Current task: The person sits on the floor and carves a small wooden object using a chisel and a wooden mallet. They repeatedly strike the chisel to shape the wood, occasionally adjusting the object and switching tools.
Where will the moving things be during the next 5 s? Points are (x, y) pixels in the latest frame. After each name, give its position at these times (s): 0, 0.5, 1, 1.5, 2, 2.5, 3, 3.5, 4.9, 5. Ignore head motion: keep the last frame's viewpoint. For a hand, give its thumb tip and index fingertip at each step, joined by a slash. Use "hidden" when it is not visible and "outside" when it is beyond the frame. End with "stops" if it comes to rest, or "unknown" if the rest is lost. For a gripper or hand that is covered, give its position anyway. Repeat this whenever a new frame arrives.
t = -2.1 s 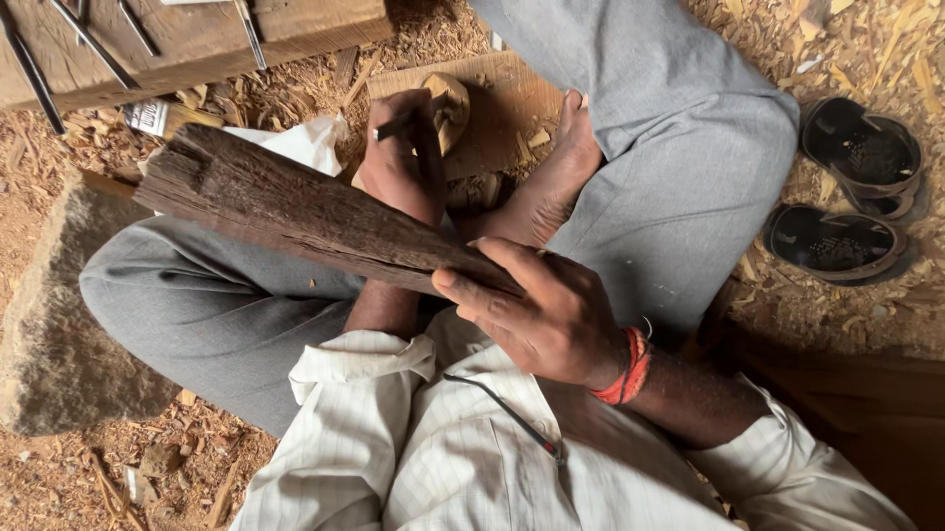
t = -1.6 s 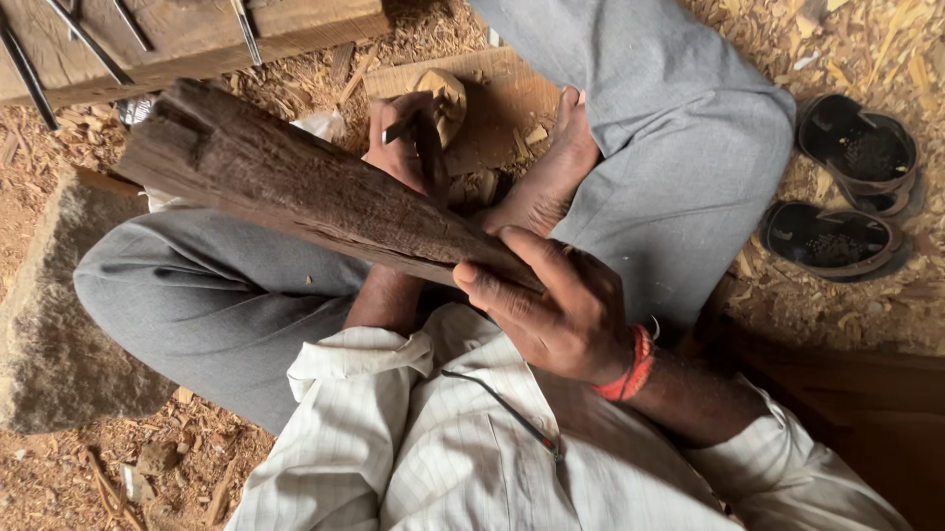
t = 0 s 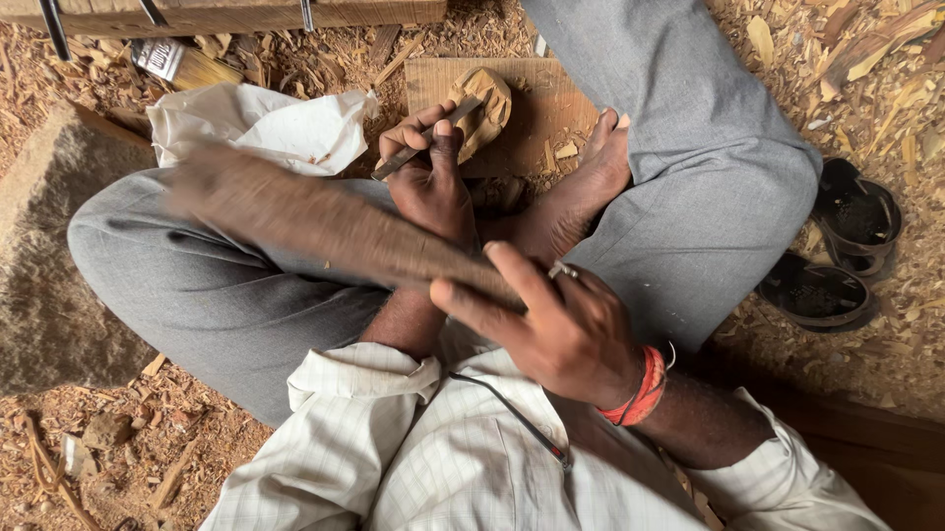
dark wooden mallet: (340, 229) (350, 237) (399, 196) (354, 230) (517, 101) (648, 127) (633, 118) (556, 87) (570, 88) (572, 78)
wide flat steel chisel: (425, 139) (433, 141) (470, 133) (491, 121) (523, 79) (556, 37) (551, 45) hidden hidden (576, 6)
left hand: (442, 129)/(427, 145) (449, 128)/(436, 143) (455, 124)/(440, 135) (470, 132)/(461, 117) (445, 99)/(428, 50) (498, 56)/(492, 40) (502, 64)/(489, 49) (490, 70)/(498, 49) (495, 58)/(497, 22) (493, 44)/(488, 8)
right hand: (495, 308)/(438, 284) (489, 327)/(434, 296) (509, 303)/(468, 265) (513, 306)/(480, 290) (567, 247)/(594, 202) (633, 242)/(679, 191) (616, 245)/(666, 190) (572, 231)/(604, 173) (585, 223)/(619, 169) (590, 214)/(623, 159)

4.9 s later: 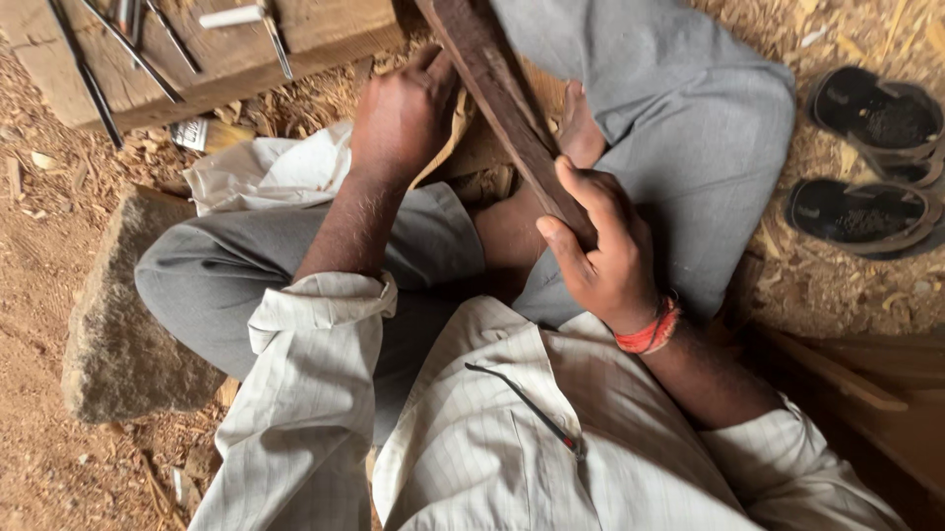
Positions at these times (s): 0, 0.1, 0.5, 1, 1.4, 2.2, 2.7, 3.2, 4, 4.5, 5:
dark wooden mallet: (499, 100) (504, 89) (542, 111) (530, 99) (524, 100) (539, 79) (598, 22) (583, 35) (574, 48) (574, 46) (574, 56)
wide flat steel chisel: hidden (438, 45) (118, 50) (143, 96) stops
thin chisel with wrapped middle: (275, 32) (275, 32) (275, 32) (275, 32) (234, 38) (444, 40) (460, 54) (460, 41) (36, 77) (83, 82) hidden
left hand: (453, 83)/(446, 51) (446, 72)/(433, 42) (178, 53)/(179, 60) (259, 39)/(239, 75) (275, 56)/(253, 78) (448, 52)/(454, 38) (457, 68)/(471, 53) (456, 62)/(468, 42) (69, 85)/(41, 87) (149, 109)/(103, 126) (162, 86)/(152, 65)
right hand: (547, 220)/(563, 163) (554, 209)/(573, 151) (556, 206)/(576, 144) (543, 195)/(560, 133) (539, 194)/(556, 131) (542, 187)/(580, 108) (567, 135)/(625, 51) (565, 139)/(614, 52) (577, 155)/(612, 73) (574, 151)/(611, 68) (568, 164)/(609, 84)

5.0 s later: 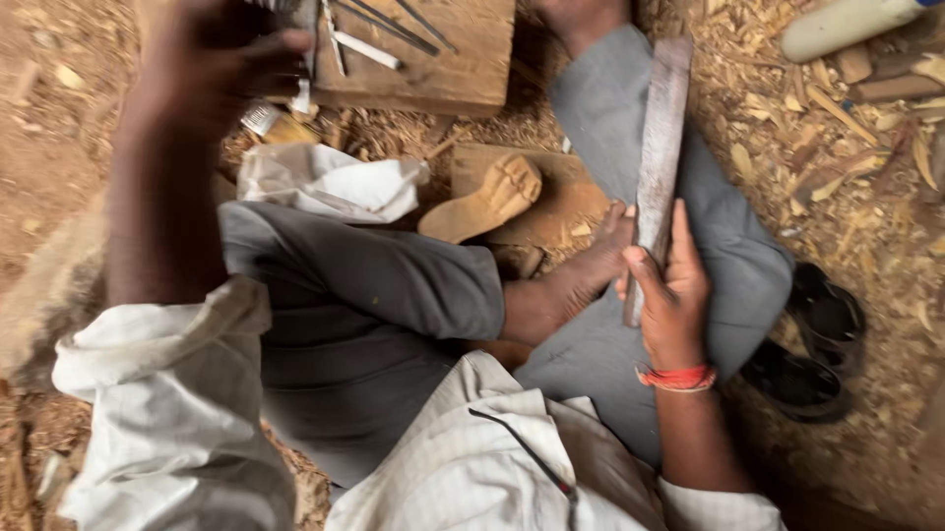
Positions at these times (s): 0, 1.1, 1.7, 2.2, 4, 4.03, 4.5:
dark wooden mallet: (660, 170) (738, 146) (683, 140) (670, 146) (672, 86) (680, 82) (733, 145)
left hand: (295, 44)/(291, 21) (568, 132)/(580, 121) (573, 128)/(579, 117) (571, 133)/(579, 123) (517, 91)/(515, 71) (510, 92)/(504, 71) (330, 209)/(330, 200)
right hand: (630, 251)/(674, 200) (666, 213)/(726, 165) (646, 205)/(702, 139) (640, 217)/(690, 140) (690, 139)/(705, 30) (695, 139)/(708, 30) (759, 205)/(775, 167)

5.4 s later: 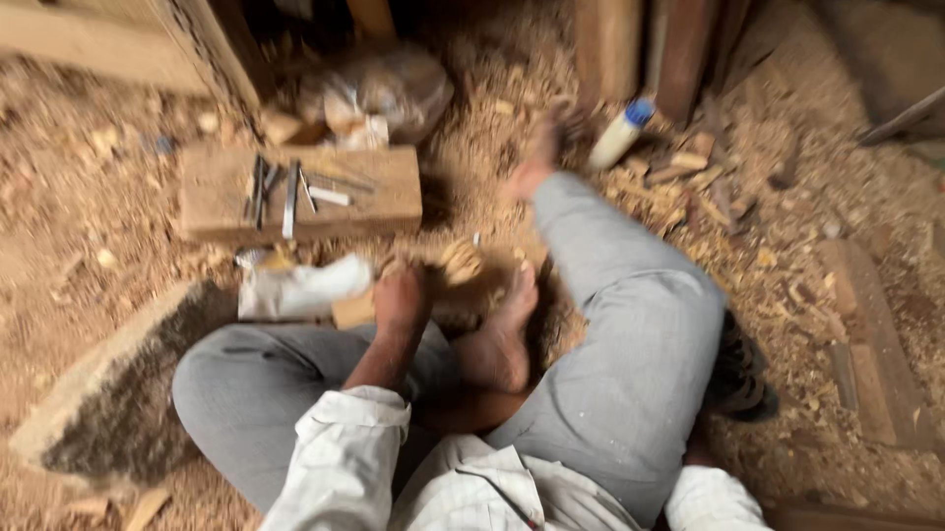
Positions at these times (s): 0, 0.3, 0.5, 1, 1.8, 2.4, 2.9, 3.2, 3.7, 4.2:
dark wooden mallet: hidden hidden hidden hidden (733, 280) (706, 177) (710, 215) (717, 248) (728, 236) (654, 206)
small carved wooden piece: (421, 283) (465, 178) (484, 202) (498, 179) (486, 228) stops
thin steel gouge chisel: hidden (515, 223) (502, 228) (486, 205) (418, 240) (414, 261) (454, 235) (474, 238) (501, 243) (441, 255)
left hand: (418, 280)/(417, 281) (489, 222)/(495, 218) (497, 218)/(510, 191) (486, 216)/(468, 191) (406, 218)/(435, 240) (436, 264)/(429, 253) (472, 241)/(469, 234) (498, 266)/(497, 264) (496, 241)/(497, 239) (468, 248)/(469, 253)
right hand: (569, 104)/(549, 136) (581, 97)/(583, 124) (584, 108)/(583, 134) (592, 93)/(590, 116) (744, 382)/(728, 390) (694, 290)/(694, 297) (690, 322)/(670, 314) (701, 358)/(686, 342) (720, 372)/(694, 341) (629, 259)/(640, 234)

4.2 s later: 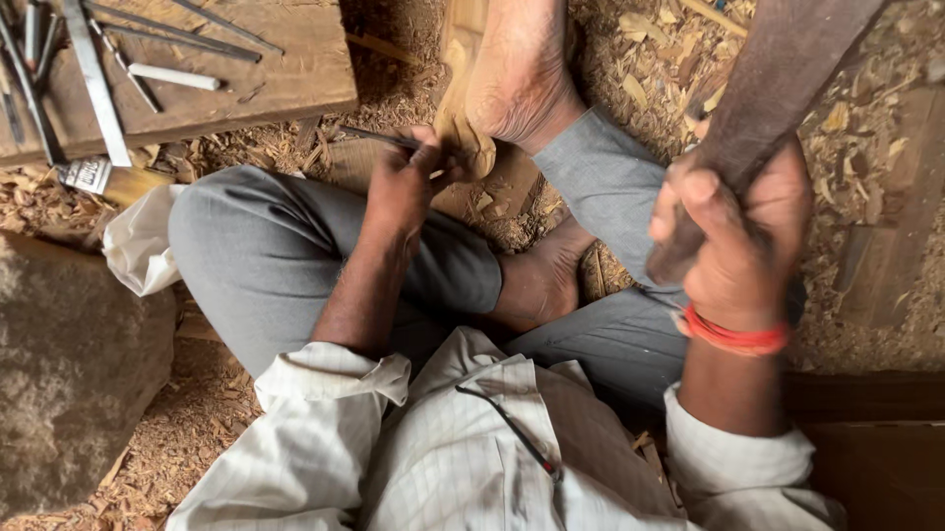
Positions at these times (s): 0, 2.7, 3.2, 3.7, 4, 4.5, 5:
dark wooden mallet: (768, 96) (645, 134) (610, 142) (607, 127) (587, 67) (603, 67) (584, 89)
thin steel gouge chisel: (396, 142) hidden hidden hidden (497, 83) (486, 98) (480, 93)
right hand: (706, 196)/(724, 141) (608, 155)/(666, 90) (585, 165)/(628, 90) (590, 164)/(620, 103) (591, 164)/(641, 92) (595, 166)/(647, 97) (597, 188)/(636, 111)

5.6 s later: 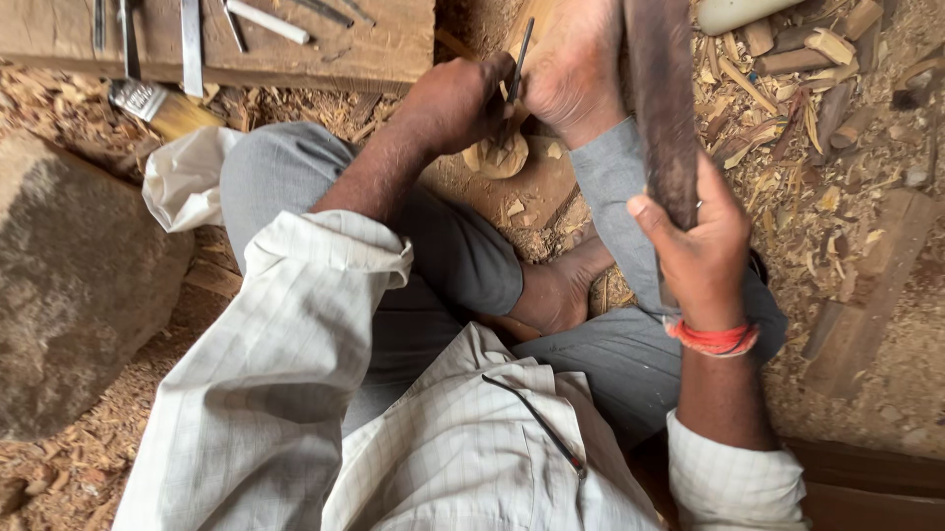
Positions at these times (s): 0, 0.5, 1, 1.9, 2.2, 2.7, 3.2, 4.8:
dark wooden mallet: (664, 103) (652, 67) (650, 72) (614, 58) (611, 64) (665, 65) (629, 79) (690, 160)
thin steel gouge chisel: (520, 62) (510, 50) (503, 61) (501, 72) (502, 76) (508, 79) (512, 80) (469, 82)
left hand: (505, 108)/(501, 83) (502, 103)/(497, 76) (493, 103)/(490, 69) (491, 114)/(489, 65) (496, 108)/(488, 74) (493, 122)/(491, 82) (500, 120)/(492, 86) (488, 118)/(468, 106)
right hand: (632, 198)/(671, 136) (626, 126)/(669, 25) (624, 113)/(665, 12) (605, 83)/(614, 49) (595, 86)/(602, 46) (628, 94)/(644, 45) (625, 123)/(637, 61) (665, 223)/(674, 185)

